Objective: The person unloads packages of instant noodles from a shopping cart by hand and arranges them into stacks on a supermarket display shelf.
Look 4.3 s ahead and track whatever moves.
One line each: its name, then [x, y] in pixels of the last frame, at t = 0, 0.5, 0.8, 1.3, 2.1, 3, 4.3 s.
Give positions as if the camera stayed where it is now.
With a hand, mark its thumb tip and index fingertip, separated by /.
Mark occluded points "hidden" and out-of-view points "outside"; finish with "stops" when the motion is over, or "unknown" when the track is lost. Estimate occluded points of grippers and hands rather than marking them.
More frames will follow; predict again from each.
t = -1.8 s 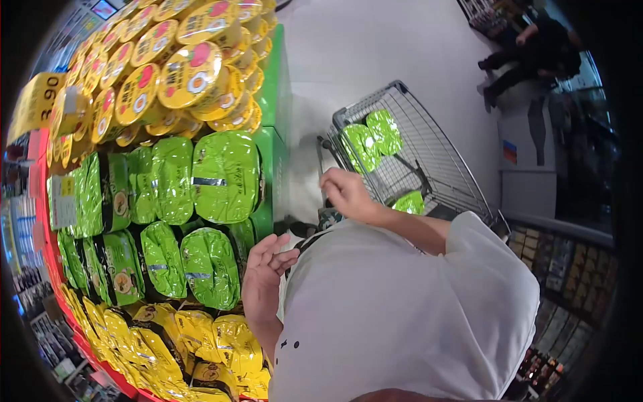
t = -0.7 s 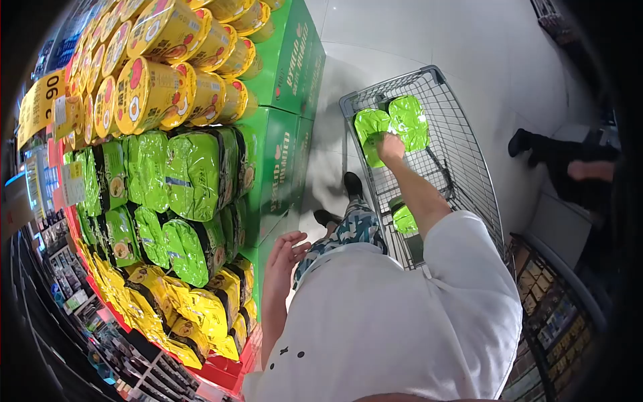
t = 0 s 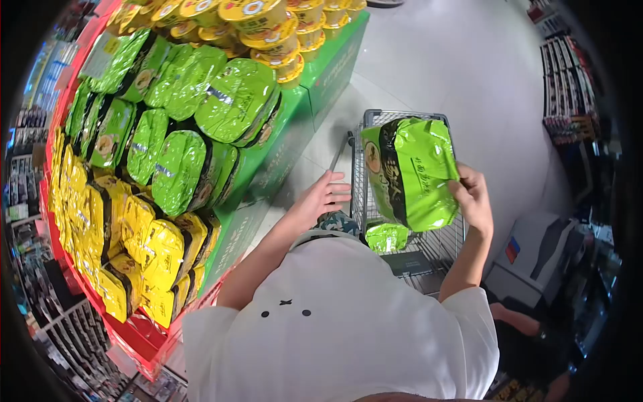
green instant noodle multipack: [412, 173] [269, 192] [162, 176] [108, 155] [99, 161] [114, 136] [123, 140]
left hand: [328, 172]/[345, 179] [254, 201]/[277, 174] [157, 197]/[162, 168] [132, 218]/[135, 197] [100, 173]/[82, 168] [116, 153]/[107, 143] [313, 205]/[309, 192]
right hand: [451, 183]/[444, 180] [279, 190]/[283, 176] [123, 153]/[118, 149] [88, 139]/[87, 135] [110, 141]/[95, 132] [128, 152]/[113, 137] [377, 226]/[372, 226]

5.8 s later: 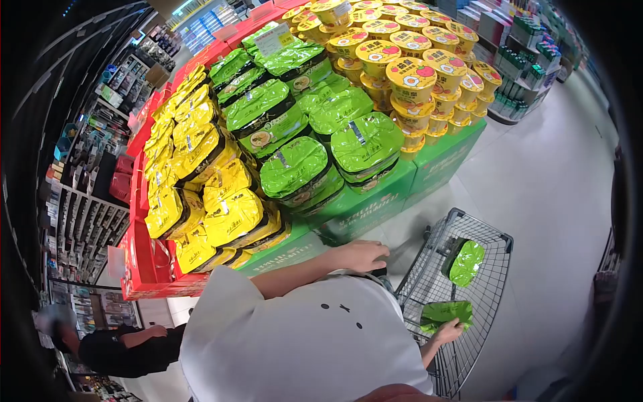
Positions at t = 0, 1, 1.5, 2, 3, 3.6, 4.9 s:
green instant noodle multipack: [446, 316] [348, 158] [322, 89] [318, 68] [314, 69] [319, 77] [319, 77]
left hand: [383, 266]/[385, 256] [327, 203]/[356, 183] [338, 165]/[355, 161] [309, 190]/[324, 185] [337, 200]/[351, 197] [362, 215]/[372, 216] [371, 253]/[372, 253]
right hand: [458, 318]/[457, 321] [334, 127]/[343, 125] [310, 52]/[307, 49] [314, 42]/[310, 41] [295, 80]/[296, 65] [346, 124]/[343, 117] [469, 267]/[471, 267]

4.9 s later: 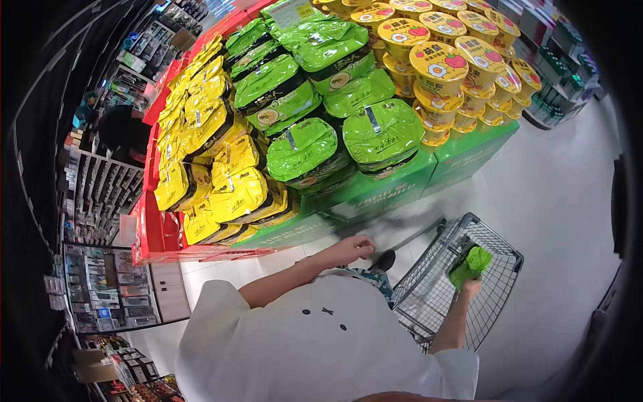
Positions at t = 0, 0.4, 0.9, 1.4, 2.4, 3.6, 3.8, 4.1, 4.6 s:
green instant noodle multipack: [470, 266] [484, 279] [344, 171] [284, 130] [283, 122] [286, 119] [286, 125] stops
left hand: [372, 249]/[374, 248] [373, 246]/[376, 244] [302, 205]/[281, 152] [267, 160]/[252, 143] [275, 131]/[270, 109] [263, 131]/[259, 114] [276, 160]/[280, 157] [370, 242]/[370, 239] [371, 290]/[379, 280]
right hand: [474, 275]/[476, 276] [488, 292]/[490, 291] [364, 163]/[367, 156] [265, 104]/[267, 97] [275, 130]/[278, 103] [295, 174]/[292, 157] [373, 245]/[373, 241] [390, 343]/[391, 343] [338, 378]/[358, 379]

